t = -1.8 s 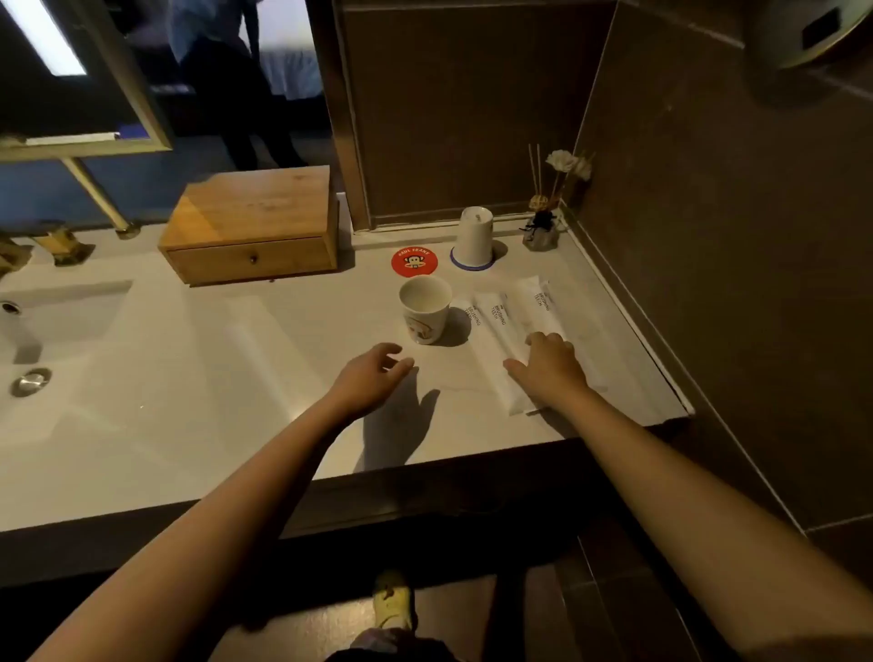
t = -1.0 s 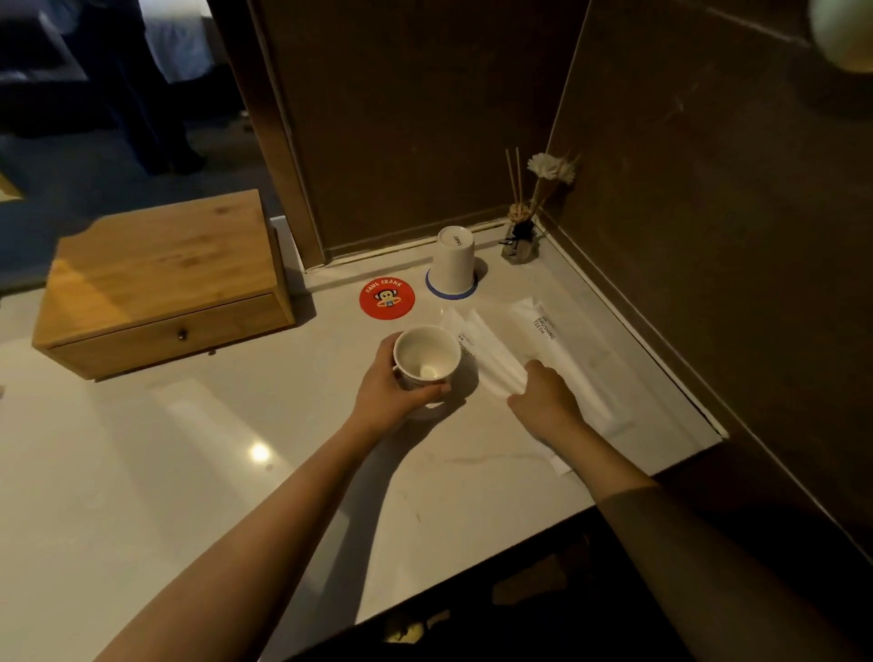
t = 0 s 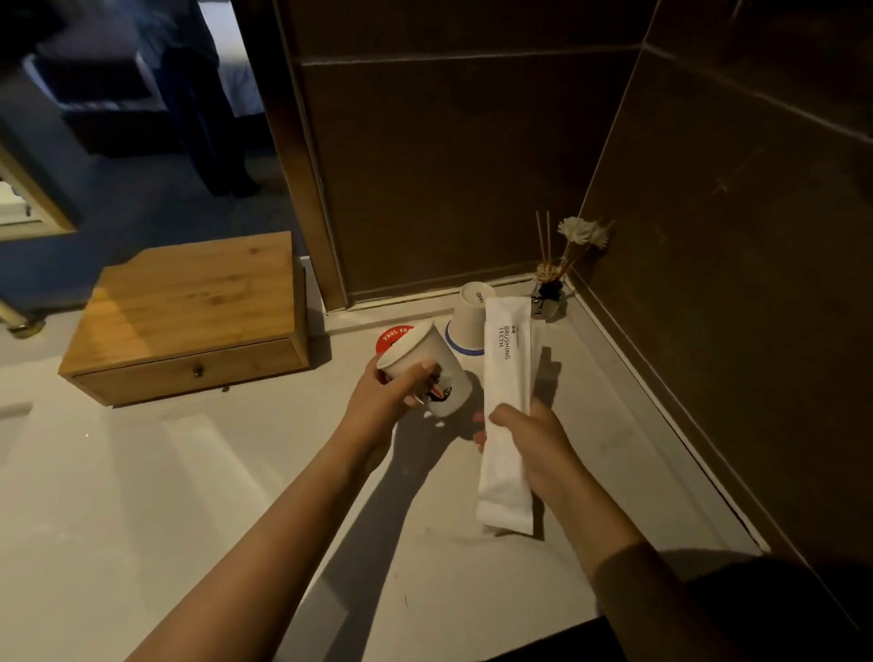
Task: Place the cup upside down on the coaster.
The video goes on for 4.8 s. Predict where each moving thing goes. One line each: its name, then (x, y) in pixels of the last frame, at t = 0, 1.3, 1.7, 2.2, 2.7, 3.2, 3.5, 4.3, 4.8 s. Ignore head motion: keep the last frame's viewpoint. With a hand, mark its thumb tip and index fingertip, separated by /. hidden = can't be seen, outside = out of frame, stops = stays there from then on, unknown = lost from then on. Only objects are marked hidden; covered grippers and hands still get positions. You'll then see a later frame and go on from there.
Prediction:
white cup with cartoon print: (427, 370) (411, 338) (415, 336) (420, 347) (396, 333) (397, 331) stops
white toothbrush packet: (529, 389) hidden hidden hidden (492, 312) (488, 322) stops
white toothbrush packet: (507, 410) (471, 325) (473, 321) (463, 324) (479, 327) (476, 342) stops
left hand: (431, 359)/(414, 340) (413, 353)/(409, 317) (423, 347)/(408, 329) (433, 350)/(432, 324) (409, 342)/(396, 315) (414, 343)/(389, 307) (416, 344)/(392, 309) (395, 337)/(368, 308) (410, 351)/(388, 312)
right hand: (479, 413)/(489, 410) (437, 325)/(457, 322) (430, 323)/(448, 323) (429, 333)/(447, 318) (447, 318)/(472, 322) (459, 327)/(470, 329) stops

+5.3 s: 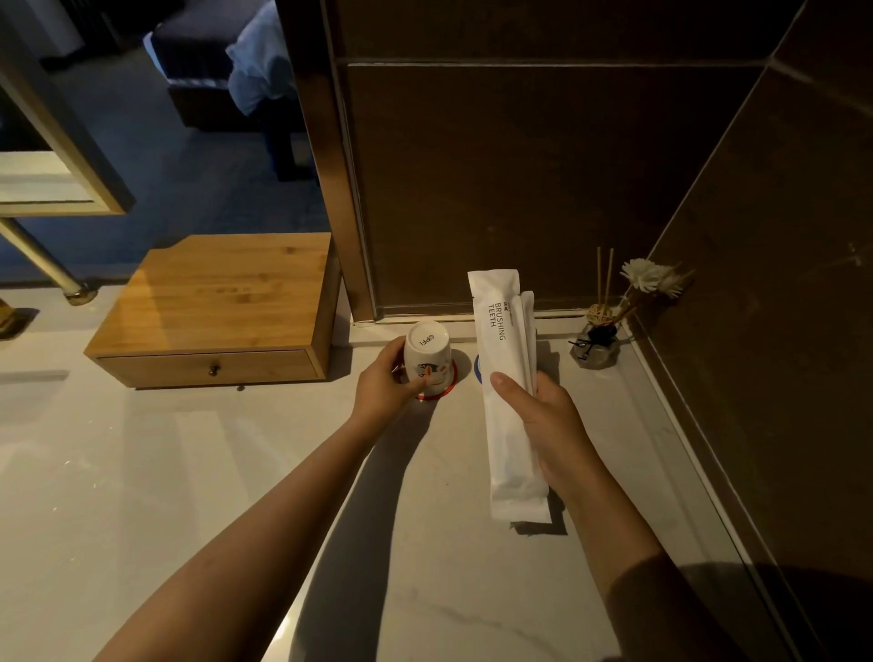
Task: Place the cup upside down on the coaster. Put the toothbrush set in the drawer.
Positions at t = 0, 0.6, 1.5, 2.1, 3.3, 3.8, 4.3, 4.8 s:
white toothbrush packet: (528, 375) (425, 415) (199, 463) (83, 445) (47, 439) outside outside (75, 428)
white toothbrush packet: (507, 394) (407, 427) (179, 487) (40, 474) outside outside outside (54, 460)
wooden drawer with knob: (213, 367) (213, 367) (213, 367) (213, 372) (181, 414) (164, 453) (159, 463) (143, 477)
left hand: (432, 379)/(414, 338) (392, 390)/(392, 381) (180, 452)/(157, 444) (33, 449)/(34, 444) outside outside outside (48, 429)/(40, 412)
right hand: (489, 374)/(506, 372) (382, 423)/(400, 384) (169, 449)/(186, 427) (208, 376)/(190, 383) (206, 424)/(217, 417) (190, 480)/(197, 473) (188, 496)/(193, 491) (78, 436)/(96, 412)

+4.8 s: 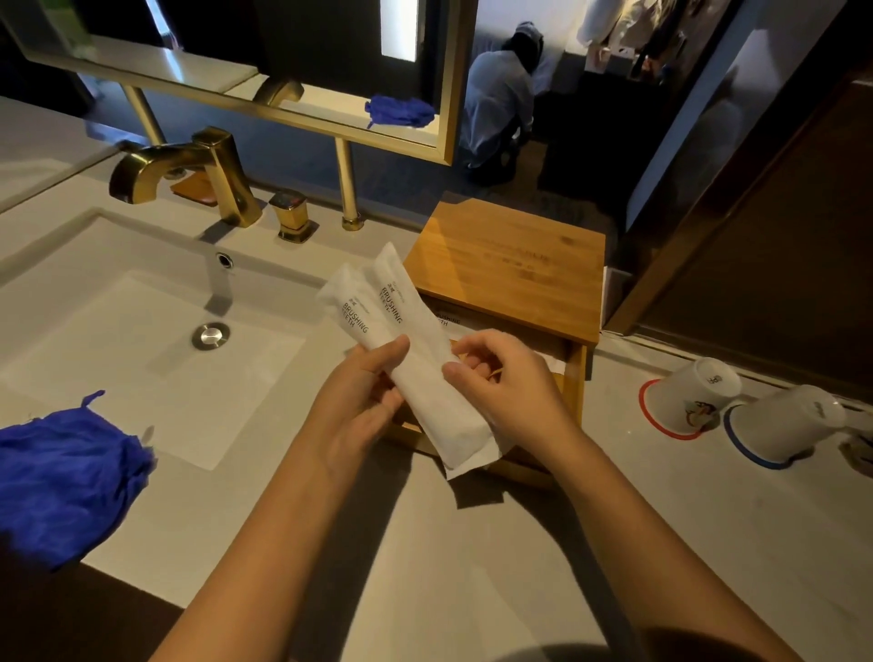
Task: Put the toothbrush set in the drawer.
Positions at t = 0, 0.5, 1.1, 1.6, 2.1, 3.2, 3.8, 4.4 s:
white toothbrush packet: (436, 352) (446, 350) (474, 315) (490, 368) (481, 361) (486, 359) (479, 351) (479, 351)
white toothbrush packet: hidden (420, 354) (417, 334) (335, 323) (339, 333) (361, 335) (413, 349) (480, 386)
white toothbrush packet: (409, 373) (404, 366) (391, 360) (285, 343) (291, 350) (310, 346) (361, 360) (367, 379)
left hand: (414, 344)/(403, 326) (414, 340)/(400, 324) (397, 341)/(384, 329) (301, 325)/(292, 312) (306, 331)/(295, 319) (323, 329)/(313, 317) (372, 339)/(360, 320) (356, 346)/(349, 339)
right hand: (442, 360)/(447, 343) (451, 341)/(452, 337) (487, 317)/(485, 315) (511, 350)/(498, 343) (493, 353)/(482, 343) (453, 388)/(454, 344) (483, 315)/(448, 344) (499, 368)/(485, 354)

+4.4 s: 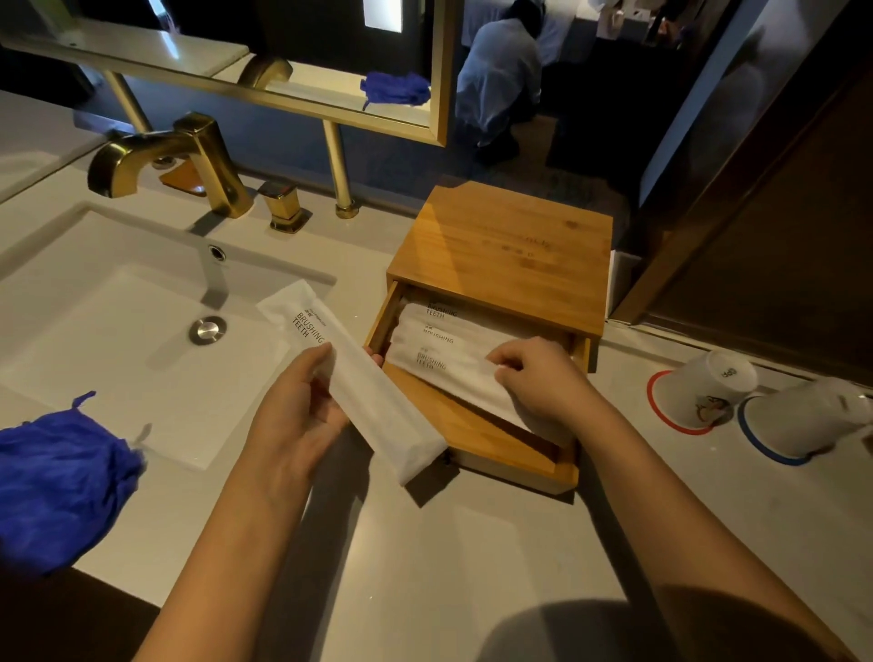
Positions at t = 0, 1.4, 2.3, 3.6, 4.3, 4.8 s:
white toothbrush packet: (477, 381) (474, 381) (467, 382) (462, 392) stops
white toothbrush packet: (355, 379) (368, 361) (376, 364) (475, 359) (452, 418) (454, 413)
left hand: (341, 346)/(335, 337) (366, 347)/(357, 335) (373, 351)/(363, 338) (373, 358)/(384, 330) (370, 351)/(390, 333) (368, 352)/(388, 336)
right hand: (497, 364)/(482, 348) (487, 366)/(480, 367) (464, 391)/(475, 365) (497, 364)/(490, 369) (496, 412)/(477, 407) (498, 404)/(488, 401)

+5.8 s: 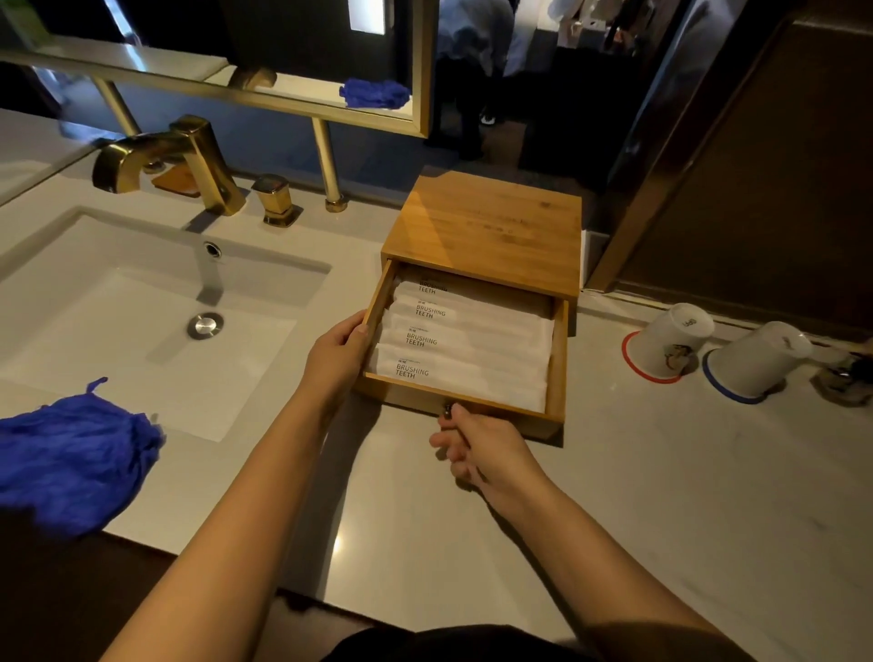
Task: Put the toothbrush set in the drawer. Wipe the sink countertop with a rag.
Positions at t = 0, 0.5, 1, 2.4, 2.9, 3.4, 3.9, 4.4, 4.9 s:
wooden drawer with knob: (461, 371) (463, 364) (459, 350) (487, 299) (474, 295) stops
blue rag: (75, 461) (75, 461) (75, 461) (75, 461) (75, 461) (58, 459) (61, 464) (111, 447) (222, 394)
left hand: (371, 321)/(385, 307) (385, 291)/(371, 267) (439, 246)/(433, 217) (435, 259)/(429, 224) (279, 384)/(270, 358) (92, 471)/(60, 433) (76, 481)/(45, 444) (99, 446)/(91, 441) (205, 385)/(205, 361)
right hand: (452, 407)/(435, 428) (440, 397)/(427, 405) (434, 384)/(421, 390) (467, 290)/(452, 306) (321, 396)/(317, 385) (140, 457)/(149, 446) (93, 478)/(88, 449) (132, 420)/(123, 420) (212, 394)/(194, 362)

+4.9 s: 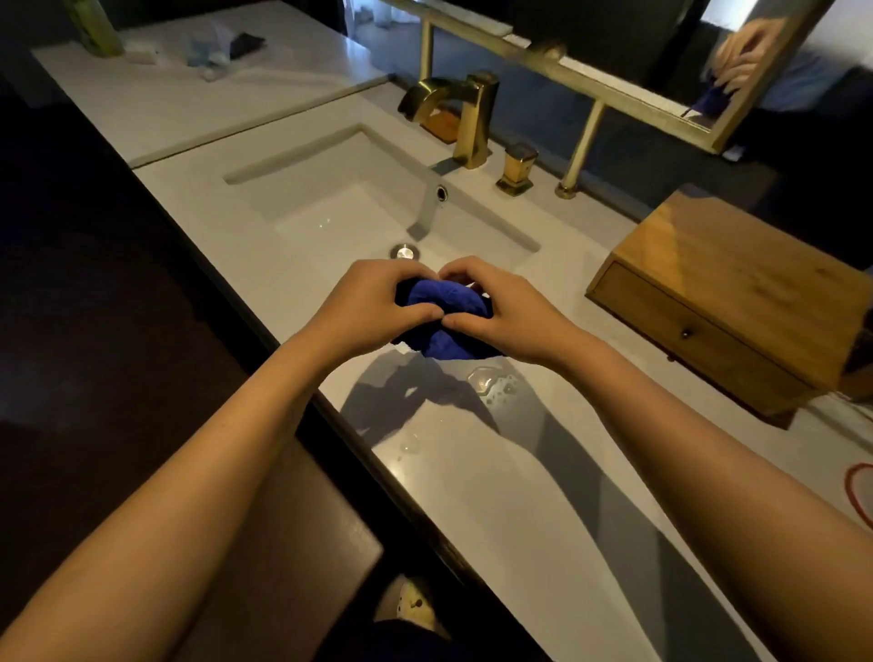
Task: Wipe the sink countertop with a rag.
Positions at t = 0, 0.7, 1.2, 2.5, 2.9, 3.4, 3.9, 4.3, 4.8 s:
blue rag: (446, 317) (561, 372) (559, 391) (568, 320) (510, 310) (450, 349) (535, 326) (551, 283) (484, 340)
left hand: (440, 303)/(446, 284) (520, 346)/(534, 320) (377, 330)/(374, 299) (379, 342)/(353, 311) stops
right hand: (441, 314)/(435, 281) (584, 363)/(571, 343) (535, 406)/(555, 400) (538, 310)/(564, 292) (485, 305)/(495, 284) (438, 368)/(419, 345) (520, 340)/(508, 315) (530, 281)/(536, 270) (469, 353)/(458, 331)

